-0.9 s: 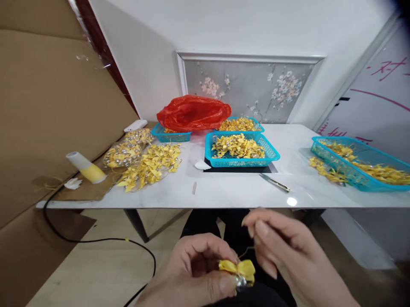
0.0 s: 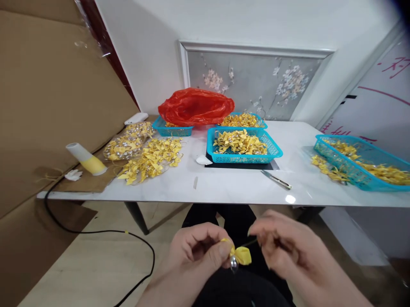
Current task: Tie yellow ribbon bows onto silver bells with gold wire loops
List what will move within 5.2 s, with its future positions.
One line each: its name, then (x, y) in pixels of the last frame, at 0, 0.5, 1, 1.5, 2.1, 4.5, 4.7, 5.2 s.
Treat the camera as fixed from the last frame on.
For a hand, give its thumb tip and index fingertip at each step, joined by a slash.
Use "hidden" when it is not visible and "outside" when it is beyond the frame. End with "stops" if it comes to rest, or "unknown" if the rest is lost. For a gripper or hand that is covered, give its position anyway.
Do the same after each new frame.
yellow ribbon bow with silver bell: (236, 257) (232, 249) (238, 250) (237, 250) (233, 251) (232, 253) (229, 249) (238, 242)
left hand: (237, 245)/(235, 257) (255, 265)/(245, 256) (251, 287)/(228, 231) (245, 258)/(235, 257) (233, 257)/(225, 223) unknown
right hand: (261, 236)/(251, 234) (246, 250)/(245, 266) (246, 245)/(252, 266) (248, 248)/(251, 266) (247, 248)/(253, 270) (244, 245)/(243, 264) (242, 242)/(244, 266) (238, 224)/(246, 250)

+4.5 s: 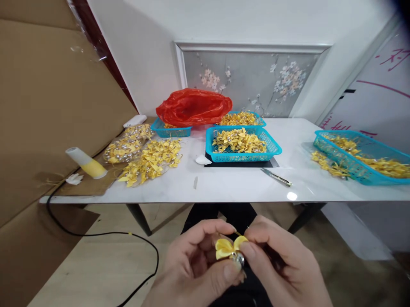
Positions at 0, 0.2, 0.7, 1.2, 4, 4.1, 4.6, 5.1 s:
yellow ribbon bow with silver bell: (232, 251) (230, 247) (238, 240) (231, 234) (230, 254) (230, 251) (224, 263) (232, 270)
right hand: (244, 242)/(244, 262) (242, 240)/(245, 264) (237, 222)/(246, 248) (238, 248)/(231, 243) (239, 242)/(231, 251) (237, 244)/(230, 251) (310, 174)/(313, 155) unknown

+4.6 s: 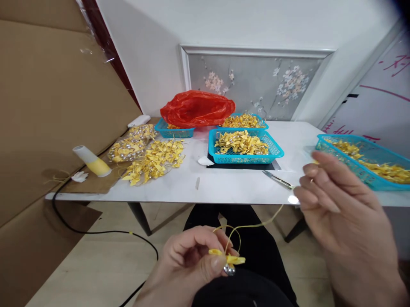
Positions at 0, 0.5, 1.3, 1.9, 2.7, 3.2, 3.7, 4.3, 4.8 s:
yellow ribbon bow with silver bell: (228, 260) (236, 267) (232, 248) (236, 249) (231, 242) (227, 240) (229, 243) (230, 233) (229, 222)
left hand: (233, 254)/(225, 261) (233, 252)/(230, 262) (242, 255)/(235, 234) (246, 257)/(234, 229) (230, 231)/(229, 223) (229, 237)/(224, 229) (237, 248)/(229, 230) (209, 220)/(216, 216) (218, 235)/(222, 223)

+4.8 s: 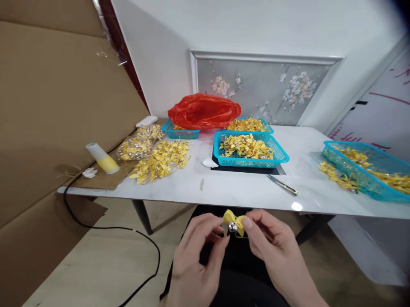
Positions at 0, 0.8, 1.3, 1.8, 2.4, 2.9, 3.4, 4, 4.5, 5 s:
yellow ribbon bow with silver bell: (233, 223) (228, 231) (235, 243) (233, 236) (234, 246) (233, 264) (228, 234) (226, 204) (223, 185) (220, 169)
left hand: (222, 235)/(226, 224) (233, 235)/(222, 220) (237, 238)/(232, 231) (231, 230)/(225, 215) (233, 227)/(226, 218) (238, 231)/(237, 231) (218, 225)/(218, 212) (225, 207)/(228, 205) unknown
right hand: (242, 219)/(242, 232) (247, 220)/(241, 232) (237, 226)/(234, 239) (235, 219)/(235, 238) (248, 222)/(237, 227) (238, 241)/(224, 253) (238, 225)/(237, 236) (252, 190)/(241, 189) (242, 141)/(218, 148) (223, 167)/(212, 172)

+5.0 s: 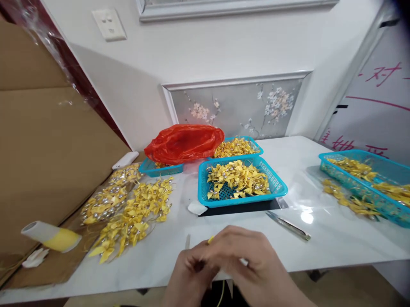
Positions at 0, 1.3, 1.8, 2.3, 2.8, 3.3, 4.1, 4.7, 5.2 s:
yellow ribbon bow with silver bell: (211, 241) (215, 241) (215, 244) (218, 244) (219, 248) (223, 245) (230, 262) (227, 259) (222, 246)
metal thread snips: (289, 225) (289, 225) (289, 225) (289, 225) (289, 225) (289, 225) (289, 225) (289, 225) (275, 216)
left hand: (229, 252)/(231, 267) (214, 241)/(216, 256) (216, 242)/(217, 259) (215, 240)/(214, 260) (212, 240)/(210, 258) (210, 245)/(211, 254) (230, 257)/(209, 269) (225, 253)/(211, 260) (218, 245)/(224, 244)
right hand: (210, 262)/(193, 277) (227, 251)/(214, 243) (224, 249)/(213, 248) (225, 234)/(224, 243) (252, 207)/(252, 212) (254, 214)/(252, 220) (270, 226)/(272, 230) unknown

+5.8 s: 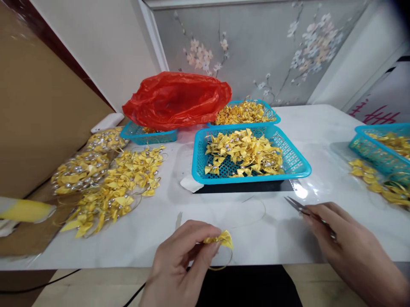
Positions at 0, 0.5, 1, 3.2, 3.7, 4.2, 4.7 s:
yellow ribbon bow with silver bell: (222, 240) (229, 244) (230, 252) (213, 282) (197, 287) (195, 266) (187, 279)
metal thread snips: (309, 214) (251, 259) (253, 262) (271, 230) stops
left hand: (217, 241)/(225, 239) (219, 250)/(232, 246) (225, 259)/(240, 257) (183, 263)/(195, 252) (177, 271)/(194, 274) (192, 272)/(188, 257) (193, 289)/(202, 275)
right hand: (305, 218)/(299, 214) (263, 268)/(250, 254) (266, 269)/(254, 248) (216, 256)/(216, 276) (204, 254)/(196, 280) (214, 267)/(191, 245) (207, 267)/(174, 269)

